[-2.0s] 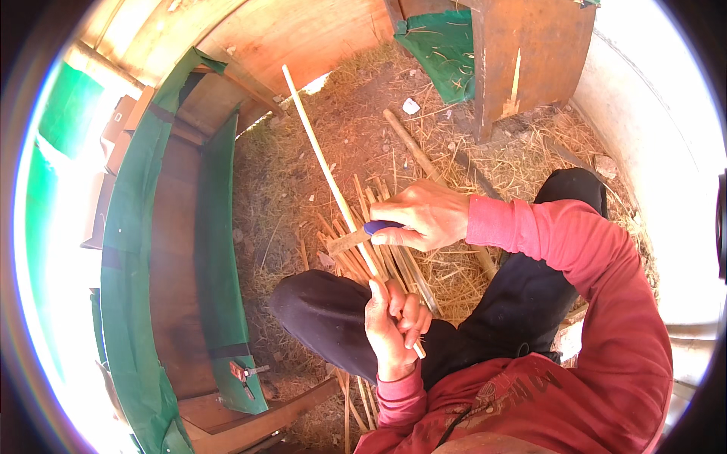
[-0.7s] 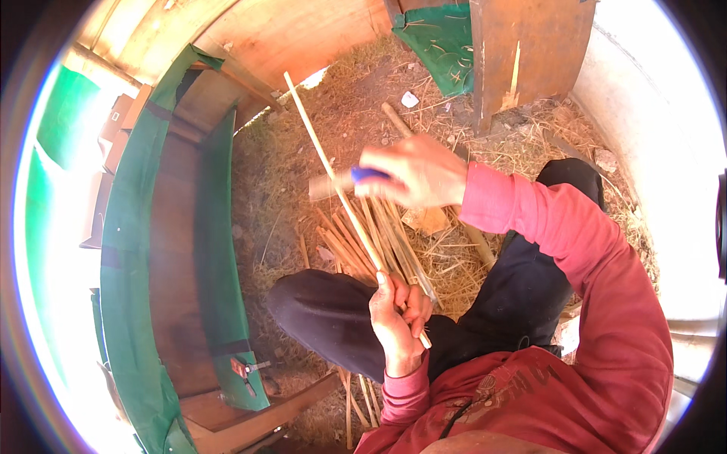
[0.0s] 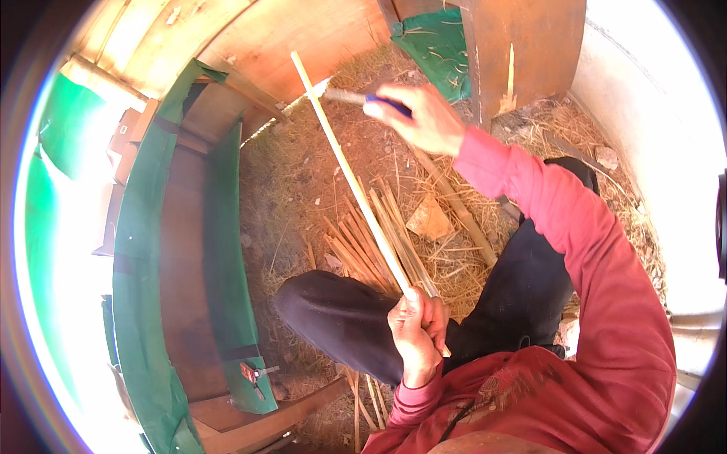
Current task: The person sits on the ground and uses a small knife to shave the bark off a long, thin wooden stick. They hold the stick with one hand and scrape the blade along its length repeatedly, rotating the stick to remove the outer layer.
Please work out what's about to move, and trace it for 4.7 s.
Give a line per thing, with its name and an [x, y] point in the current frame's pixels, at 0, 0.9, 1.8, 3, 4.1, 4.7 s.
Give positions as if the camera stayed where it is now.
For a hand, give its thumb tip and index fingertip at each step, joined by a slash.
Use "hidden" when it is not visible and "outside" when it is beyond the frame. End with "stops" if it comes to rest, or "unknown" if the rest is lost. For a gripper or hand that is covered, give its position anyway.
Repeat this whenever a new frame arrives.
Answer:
long thin pale wooden stick: [361, 201] [344, 221] [374, 210] [370, 212] [397, 227] [318, 185]
small knife with blue handle: [368, 101] [349, 196] [369, 115] [367, 120] [417, 41] [372, 180]
left hand: [406, 291]/[427, 318] [365, 294]/[388, 325] [385, 295]/[406, 332] [384, 307]/[404, 343] [393, 350]/[410, 372] [334, 270]/[384, 287]
right hand: [368, 115]/[377, 115] [366, 182]/[382, 166] [370, 137]/[394, 133] [370, 144]/[392, 135] [411, 50]/[426, 67] [379, 196]/[395, 179]

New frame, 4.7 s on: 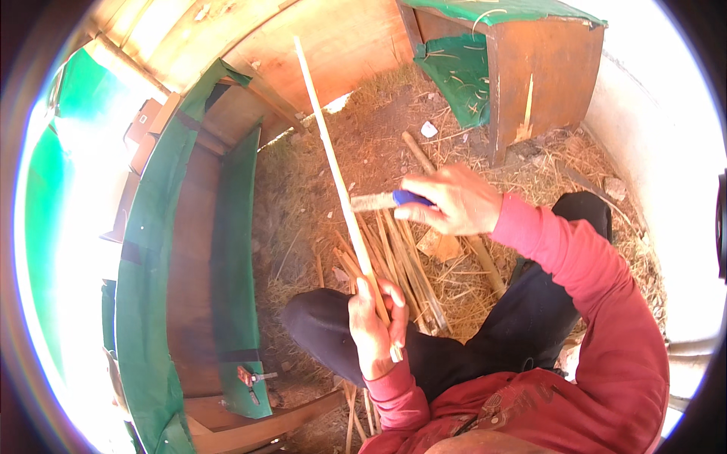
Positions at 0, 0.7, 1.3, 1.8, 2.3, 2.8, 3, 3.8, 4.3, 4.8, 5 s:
long thin pale wooden stick: [344, 199] [350, 188] [305, 190] [349, 162] [375, 164] [357, 177] [363, 171] [376, 164] [365, 183] stops
small knife with blue handle: [396, 199] [379, 197] [394, 132] [380, 193] [392, 158] [405, 127] [391, 178] [462, 73] [381, 190] [398, 122] [378, 183]
left hand: [354, 282]/[400, 301] [364, 239]/[391, 270] [339, 250]/[367, 261] [385, 229]/[409, 258] [396, 210]/[414, 238] [389, 233]/[409, 258] [391, 231]/[411, 258] [391, 252]/[410, 277] [384, 242]/[405, 269] [369, 245]/[396, 272] [371, 246]/[396, 275]
right hand: [403, 213]/[418, 200] [385, 206]/[391, 181] [387, 150]/[407, 141] [382, 209]/[393, 184] [399, 150]/[412, 132] [398, 130]/[416, 130] [392, 187]/[405, 175] [453, 72]/[468, 80] [378, 202]/[393, 180] [390, 135]/[408, 131] [380, 196]/[396, 177]

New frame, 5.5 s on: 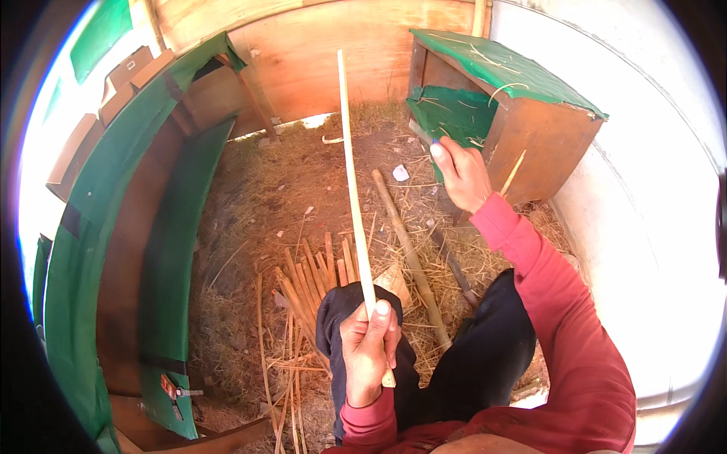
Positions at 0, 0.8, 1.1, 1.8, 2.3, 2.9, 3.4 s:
long thin pale wooden stick: [357, 216] [373, 197] [410, 199] [434, 210] [419, 205] [421, 210] [448, 197]
small knife with blue handle: [433, 143] [440, 145] [458, 152] [469, 146] [495, 145] [510, 146] [474, 171]
left hand: [380, 301]/[388, 331] [398, 322]/[405, 333] [402, 308]/[398, 296] [415, 298]/[403, 272] [411, 301]/[396, 279] [411, 309]/[411, 286] [426, 307]/[427, 289]
right hand: [429, 155]/[439, 161] [428, 150]/[430, 159] [420, 176]/[430, 169] [454, 153]/[450, 160] [473, 155]/[472, 147] [483, 149]/[487, 155] [447, 184]/[448, 200]

